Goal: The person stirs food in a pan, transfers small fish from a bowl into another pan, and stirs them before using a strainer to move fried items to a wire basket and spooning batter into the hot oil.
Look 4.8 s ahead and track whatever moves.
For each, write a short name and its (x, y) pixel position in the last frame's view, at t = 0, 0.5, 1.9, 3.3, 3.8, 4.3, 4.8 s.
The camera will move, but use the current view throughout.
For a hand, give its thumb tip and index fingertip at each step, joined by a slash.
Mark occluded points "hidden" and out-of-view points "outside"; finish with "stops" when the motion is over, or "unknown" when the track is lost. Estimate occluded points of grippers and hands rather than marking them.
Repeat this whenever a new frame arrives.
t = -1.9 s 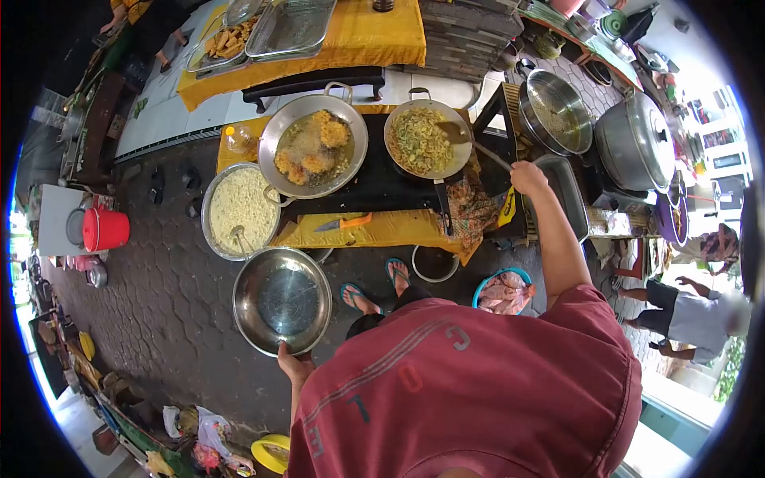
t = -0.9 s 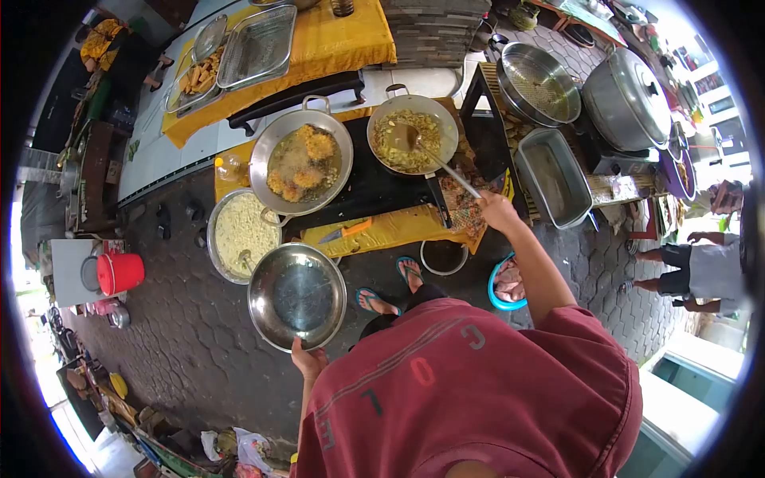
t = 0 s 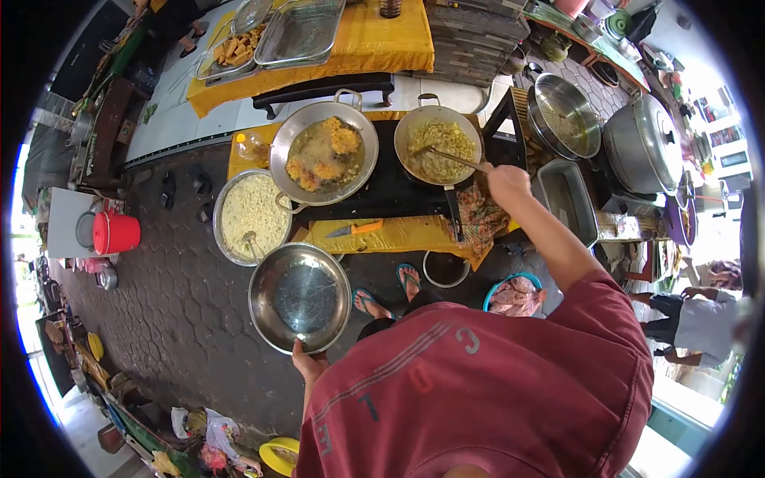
long metal spatula: (452, 158) (477, 145) (478, 158) (490, 162) (452, 139) (467, 157) (455, 169)
right hand: (497, 177)/(495, 174) (514, 178)/(514, 175) (512, 191)/(512, 188) (516, 195)/(518, 203) (494, 163)/(493, 158) (503, 183)/(504, 179) (471, 198)/(469, 199)

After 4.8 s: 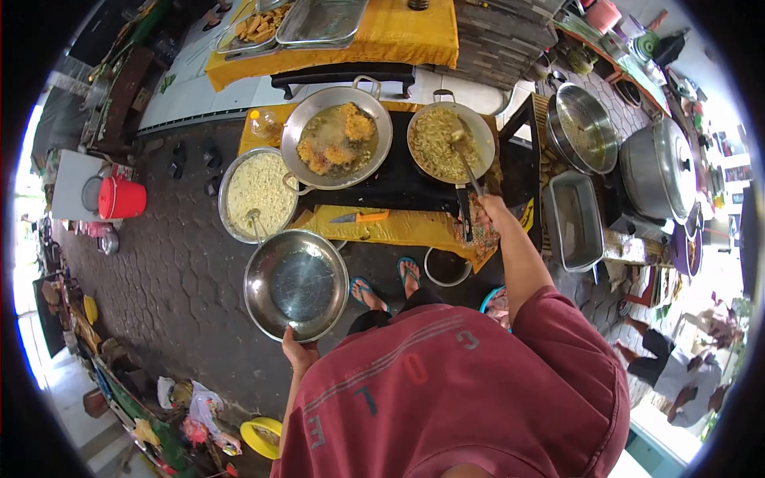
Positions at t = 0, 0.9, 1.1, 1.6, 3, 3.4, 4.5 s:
round steel bowl: (296, 286) (301, 277) (294, 283) (205, 326) (113, 189) (149, 113) (256, 124)
long metal spatula: (467, 168) (471, 170) (461, 173) (465, 187) stops
long-handled wire strainer: outside outside outside outside outside (260, 4) (290, 143)
left hand: (287, 326)/(293, 319) (289, 316)/(298, 312) (287, 323)/(293, 315) (221, 354)/(227, 345) (111, 213)/(118, 209) (139, 127)/(146, 130) (242, 129)/(242, 130)
right hand: (480, 199)/(478, 200) (481, 224)/(490, 199) (468, 229)/(475, 217) (412, 222)/(414, 205) (194, 49)/(208, 54) (194, 62)/(196, 62) (233, 193)/(247, 193)

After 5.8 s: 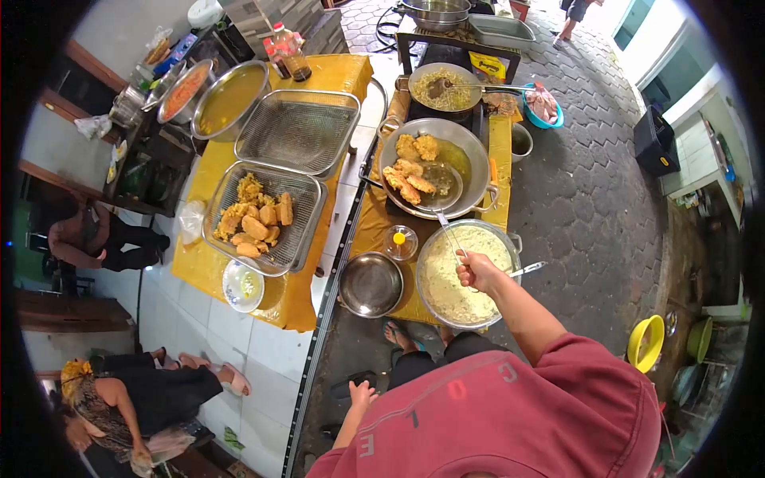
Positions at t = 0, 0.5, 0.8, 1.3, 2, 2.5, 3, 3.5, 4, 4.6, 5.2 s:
long-handled wire strainer: (438, 203) (442, 206) (456, 205) (460, 201) (447, 194) (456, 178) (463, 159) (454, 176) (447, 192) (426, 194) (432, 189)
batch of golden fritters: (406, 180) (416, 178) (426, 180) (432, 175) (434, 175) (439, 149) (444, 130) (439, 151) (436, 170) stops
left hand: (367, 380)/(352, 381) (337, 391)/(323, 379) (342, 388)/(329, 377) (346, 389)/(333, 380) (352, 395)/(341, 385) (352, 397)/(340, 388) (350, 400)/(338, 391) (350, 391)/(340, 380) (253, 261)/(242, 252) (257, 206)/(237, 210) (268, 220)/(255, 209)
right hand: (463, 259)/(457, 254) (466, 268)/(461, 260) (487, 276)/(480, 266) (490, 281)/(487, 269) (488, 259)/(485, 248) (493, 259)/(491, 244) (505, 250)/(502, 233) (495, 254)/(492, 240) (488, 268)/(486, 256) (463, 286)/(467, 272) (465, 274)/(469, 260)

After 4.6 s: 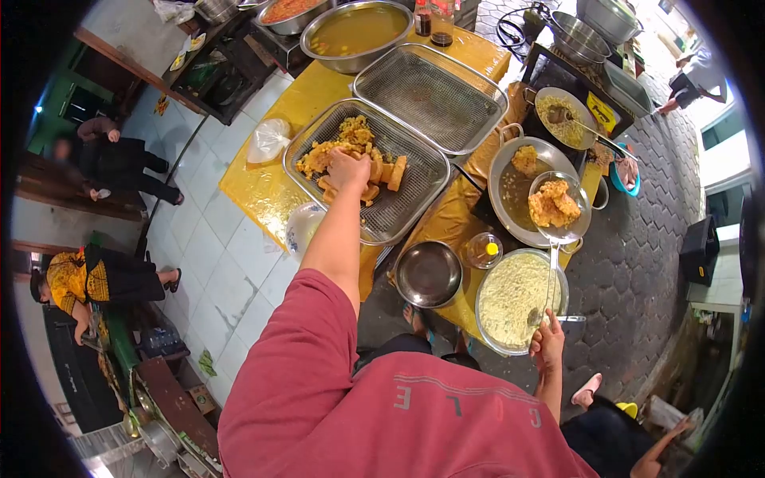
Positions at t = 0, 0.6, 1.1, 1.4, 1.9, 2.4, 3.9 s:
long-handled wire strainer: (556, 231) (561, 226) (561, 230) (567, 202) (410, 129) (373, 119) (580, 228)
batch of golden fritters: (553, 206) (557, 203) (556, 205) (552, 171) (377, 106) (350, 134) (353, 142)
left hand: (368, 157)/(339, 151) (382, 179)/(367, 161) (424, 246)/(431, 231) (403, 334)/(412, 324) (374, 372)/(377, 360) (376, 388)/(377, 376) (380, 372)/(387, 359)
right hand: (543, 322)/(547, 310) (549, 312)/(553, 299) (554, 315)/(556, 301) (575, 316)/(576, 298) (507, 222)/(494, 204) (498, 235)/(487, 199) (595, 292)/(590, 278)

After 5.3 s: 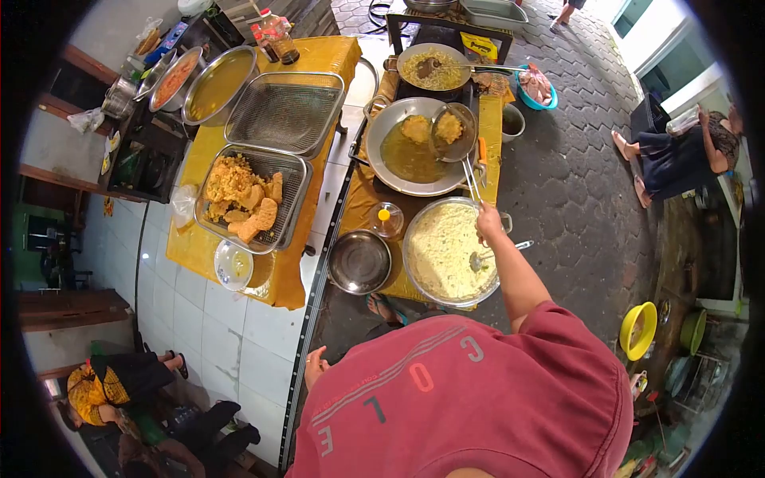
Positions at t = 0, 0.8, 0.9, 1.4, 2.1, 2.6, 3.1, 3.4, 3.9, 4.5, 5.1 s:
long-handled wire strainer: (459, 149) (411, 168) (410, 168) (426, 174) (451, 163) (421, 177) (412, 178) (416, 171) (443, 180) (427, 157) (437, 162)
golden fritter: (415, 128) (382, 146) (382, 146) (401, 147) (425, 147) (394, 157) (382, 154) (386, 147) (414, 165) (401, 137) (403, 138)
golden fritter: (448, 128) (412, 145) (414, 146) (432, 154) (451, 136) (424, 153) (416, 154) (419, 149) (443, 158) (430, 139) (441, 139)
left hand: (323, 362)/(324, 347) (329, 368)/(327, 355) (328, 366)/(325, 353) (327, 364)/(328, 350) (331, 368)/(331, 355) (331, 368)/(331, 355) (332, 362)/(333, 348) (331, 358)/(333, 344) (331, 366)/(331, 352) (333, 371)/(333, 357) (365, 320)/(371, 305)
right hand: (482, 209)/(479, 201) (448, 228)/(439, 224) (451, 230)/(442, 226) (459, 233)/(449, 231) (469, 228)/(471, 217) (449, 243)/(449, 233) (444, 246)/(441, 236) (450, 238)/(445, 231) (476, 234)/(476, 228) (448, 209)/(448, 208) (467, 228)/(463, 222)

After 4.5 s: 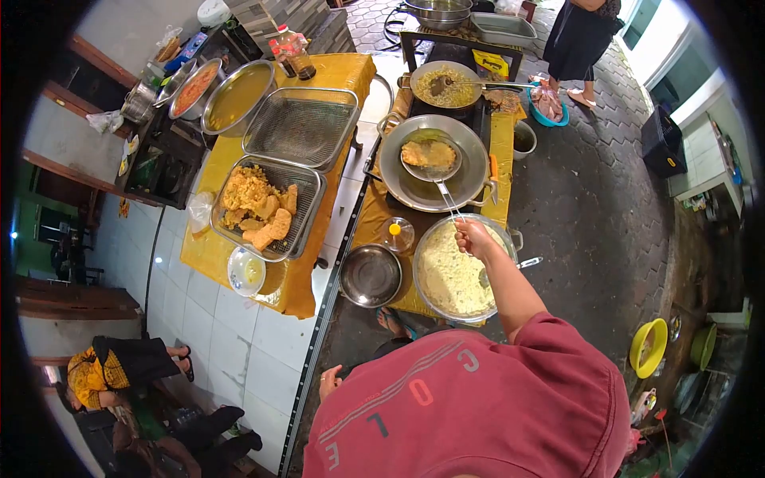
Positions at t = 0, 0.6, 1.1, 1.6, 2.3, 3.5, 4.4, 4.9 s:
long-handled wire strainer: (436, 173) (446, 177) (447, 185) (437, 178) (433, 184) (442, 191) (474, 207) (457, 205)
metal batter spoon: (513, 269) (513, 269) (513, 269) (513, 269) (513, 269) (489, 296) (490, 306) (499, 285)
golden fritter: (414, 154) (421, 157) (428, 154) (424, 150) (422, 151) (436, 161) (466, 178) (441, 175)
golden fritter: (440, 155) (450, 156) (457, 164) (454, 160) (452, 162) (461, 172) (490, 184) (472, 178)
left hand: (339, 379)/(339, 366) (372, 329)/(378, 315) (459, 248)/(463, 249) (447, 250)/(443, 237) (431, 262)/(430, 248) (433, 265)/(432, 250) (479, 285)/(471, 269) (471, 285)/(464, 269)
right hand: (456, 224)/(457, 223) (474, 242)/(471, 237) (454, 264)/(452, 256) (490, 270)/(489, 265) (525, 284)/(525, 283) (496, 317)/(497, 308) (504, 312)/(496, 314) (521, 293)/(513, 295)

